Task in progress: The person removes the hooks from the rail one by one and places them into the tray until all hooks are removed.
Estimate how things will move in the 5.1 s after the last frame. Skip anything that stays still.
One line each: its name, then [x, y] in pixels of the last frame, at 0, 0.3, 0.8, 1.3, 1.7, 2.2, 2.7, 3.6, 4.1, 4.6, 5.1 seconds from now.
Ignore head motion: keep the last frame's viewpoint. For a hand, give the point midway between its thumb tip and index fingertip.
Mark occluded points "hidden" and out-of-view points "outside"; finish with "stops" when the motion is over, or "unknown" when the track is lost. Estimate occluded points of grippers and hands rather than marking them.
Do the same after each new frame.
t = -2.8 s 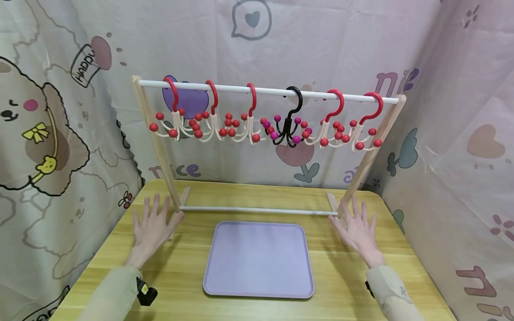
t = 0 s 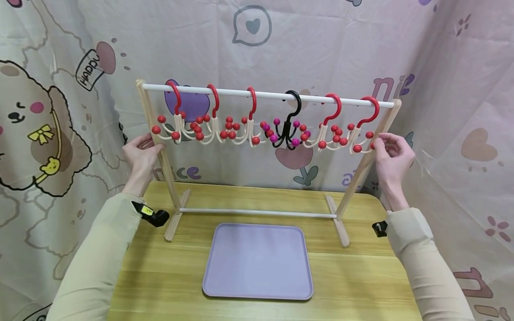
red and cream multi-prong hook: [357, 128] [357, 128] [357, 128] [358, 128] [358, 128] [358, 128] [360, 124] [363, 119] [367, 117] [375, 122] [380, 134]
right hand: [377, 135] [374, 125] [371, 117] [368, 116] [367, 115] [368, 114] [370, 111] [376, 105] [381, 103] [392, 107] [400, 120]

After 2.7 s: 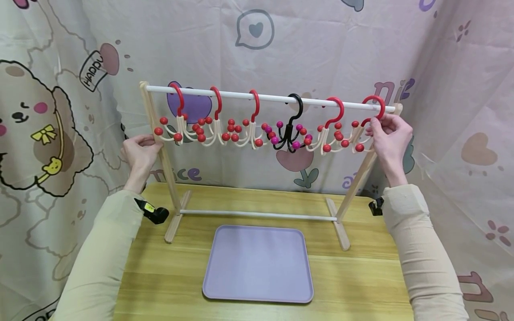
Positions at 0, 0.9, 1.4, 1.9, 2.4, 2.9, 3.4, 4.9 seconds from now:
red and cream multi-prong hook: [361, 128] [365, 122] [368, 120] [376, 125] [381, 137] [375, 156] [345, 183] [260, 215]
right hand: [371, 115] [377, 109] [383, 107] [394, 110] [401, 123] [394, 146] [358, 176] [263, 211]

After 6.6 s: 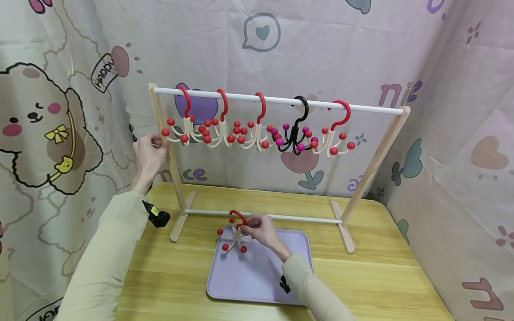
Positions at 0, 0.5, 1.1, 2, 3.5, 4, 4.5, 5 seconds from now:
right hand: [235, 229] [234, 231] [235, 231] [243, 224] [290, 162] [318, 137] [338, 127] [345, 121]

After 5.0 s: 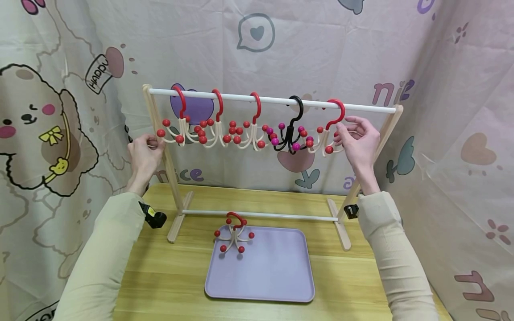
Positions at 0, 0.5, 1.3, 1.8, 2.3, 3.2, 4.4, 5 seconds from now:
red and cream multi-prong hook: [327, 128] [327, 128] [327, 129] [330, 128] [335, 124] [341, 129] [324, 174] [300, 195]
right hand: [338, 120] [336, 117] [335, 117] [339, 115] [346, 112] [355, 121] [335, 169] [308, 188]

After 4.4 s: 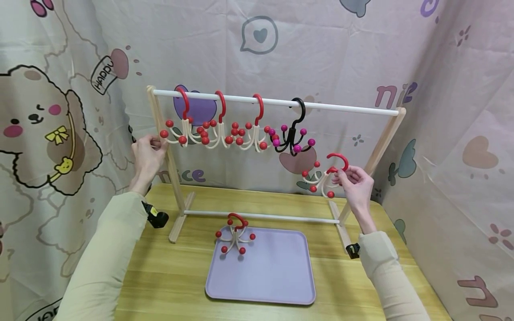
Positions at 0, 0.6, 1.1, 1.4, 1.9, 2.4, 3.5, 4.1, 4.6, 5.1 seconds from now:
red and cream multi-prong hook: [326, 176] [302, 196] [283, 214] [274, 222] [267, 232] [263, 238] stops
right hand: [337, 171] [310, 190] [291, 206] [282, 215] [273, 227] [268, 233] [266, 232] [267, 231] [282, 200] [307, 144]

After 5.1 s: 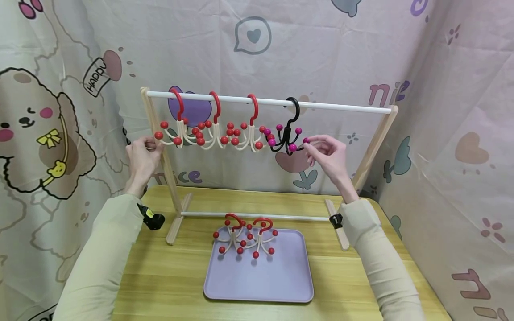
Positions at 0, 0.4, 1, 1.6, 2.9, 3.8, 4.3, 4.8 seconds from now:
black hook with magenta balls: [288, 129] [288, 129] [287, 129] [288, 130] [294, 123] [311, 149] [305, 192] [295, 220]
right hand: [302, 143] [295, 123] [290, 118] [290, 118] [299, 114] [320, 145] [312, 188] [302, 218]

